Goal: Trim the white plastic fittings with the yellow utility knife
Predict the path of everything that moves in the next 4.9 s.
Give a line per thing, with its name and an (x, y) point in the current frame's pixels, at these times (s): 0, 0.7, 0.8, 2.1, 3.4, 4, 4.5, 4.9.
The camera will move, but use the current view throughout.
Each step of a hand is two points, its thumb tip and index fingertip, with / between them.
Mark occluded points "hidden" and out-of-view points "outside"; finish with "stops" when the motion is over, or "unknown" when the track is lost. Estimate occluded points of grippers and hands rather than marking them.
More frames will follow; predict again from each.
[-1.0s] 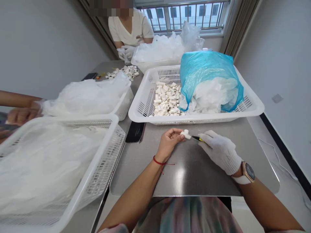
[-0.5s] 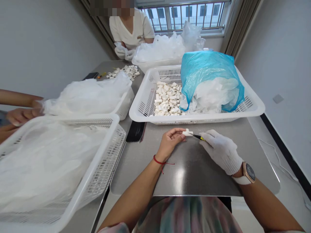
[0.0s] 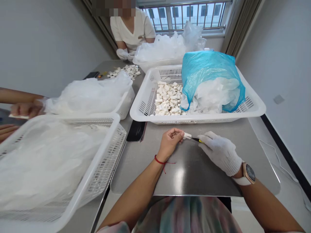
yellow utility knife: (199, 140) (197, 141) (196, 143) (227, 144) stops
white plastic fitting: (187, 136) (186, 138) (185, 139) (190, 140) (193, 139) (194, 139) (192, 141) (193, 137)
left hand: (185, 134)/(183, 135) (185, 133)/(180, 136) (184, 133)/(180, 136) (188, 135)/(185, 140) (193, 142)/(190, 139) (189, 137)/(190, 133) (195, 143)/(194, 141) (194, 141)/(191, 138)
right hand: (201, 144)/(198, 139) (199, 144)/(197, 139) (198, 146)/(196, 141) (198, 145)/(192, 142) (197, 143)/(196, 142) (198, 142)/(198, 145) (196, 142)/(198, 148) (203, 137)/(202, 138)

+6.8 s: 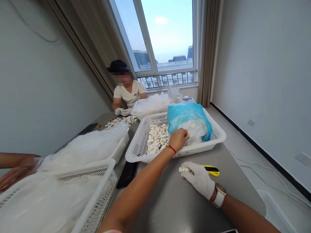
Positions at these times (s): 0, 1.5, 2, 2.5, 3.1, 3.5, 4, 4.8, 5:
white plastic fitting: (184, 170) (206, 167) (193, 174) (182, 179) (196, 187) hidden hidden hidden hidden
small clear plastic bag: hidden (182, 185) (184, 190) (179, 187) (188, 187) (263, 232) outside hidden hidden
left hand: (188, 138)/(187, 138) (179, 203)/(176, 189) (187, 219)/(181, 173) (174, 206)/(173, 177) (179, 205)/(179, 206) outside outside (151, 146)/(153, 146) (158, 147)/(157, 145)
right hand: (183, 173)/(181, 171) (205, 170)/(200, 167) (186, 178)/(186, 176) (186, 180)/(181, 170) (202, 178)/(197, 174) (285, 232)/(274, 215) outside/(310, 220) (182, 171)/(180, 171) (185, 173)/(182, 174)

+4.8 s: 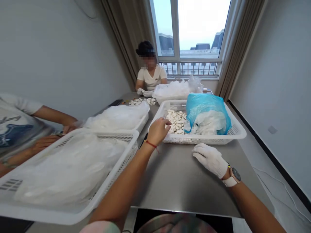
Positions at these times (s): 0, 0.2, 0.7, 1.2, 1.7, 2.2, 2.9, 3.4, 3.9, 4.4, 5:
left hand: (170, 126)/(170, 126) (173, 129)/(173, 127) (174, 135)/(174, 133) (173, 135)/(176, 134) (175, 127)/(178, 127) (192, 151)/(192, 149) (192, 159)/(194, 155) (193, 159)/(194, 156) (190, 157)/(193, 152) (193, 154)/(192, 152) (192, 153)/(191, 151)
right hand: (195, 154)/(193, 154) (196, 156)/(193, 157) (196, 157)/(194, 158) (195, 158)/(194, 159) (195, 158)/(193, 158) (197, 155)/(195, 148) (193, 159)/(193, 154) (194, 160)/(193, 153) stops

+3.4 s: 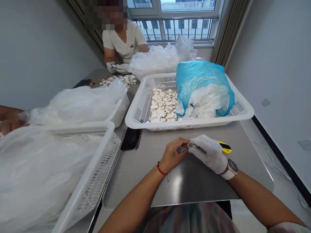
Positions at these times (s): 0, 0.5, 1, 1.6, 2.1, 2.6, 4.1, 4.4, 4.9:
yellow utility knife: (224, 147) (224, 147) (224, 147) (224, 147) (224, 147) (224, 147) (224, 147) (224, 147) (201, 140)
white plastic fitting: (191, 145) (190, 144) (190, 144) (190, 142) (190, 143) (189, 144) (189, 143) (188, 142) (183, 137)
left hand: (189, 149)/(191, 146) (186, 147)/(190, 141) (190, 145)/(188, 141) (189, 144)/(187, 141) (191, 146)/(189, 141) (193, 148)/(191, 144) (190, 147)/(188, 144) (189, 145)/(187, 141) (185, 140)/(183, 137)
right hand: (192, 151)/(190, 143) (191, 147)/(191, 142) (192, 146)/(191, 142) (191, 146)/(190, 140) (191, 146)/(190, 141) (191, 148)/(191, 144) (193, 147)/(188, 143) (194, 144)/(192, 140) (203, 143)/(204, 141)

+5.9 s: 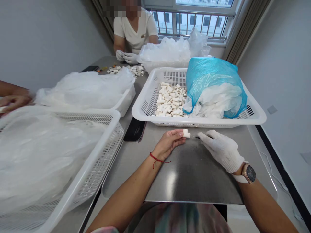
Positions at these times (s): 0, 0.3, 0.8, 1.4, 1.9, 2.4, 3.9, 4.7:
left hand: (185, 134)/(185, 132) (186, 135)/(186, 133) (185, 134)/(185, 133) (185, 136)/(185, 132) (185, 137)/(186, 132) (186, 137)/(187, 132) (188, 138)/(185, 135) (189, 141)/(191, 136)

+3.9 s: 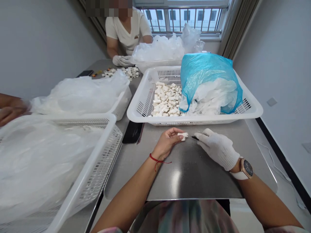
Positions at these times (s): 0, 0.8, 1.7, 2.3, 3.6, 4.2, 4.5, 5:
yellow utility knife: (195, 138) (196, 137) (195, 138) (206, 151) (195, 137) stops
right hand: (200, 141)/(196, 136) (200, 142)/(196, 136) (199, 143)/(195, 137) (198, 148)/(195, 149) (200, 140)/(196, 135) stops

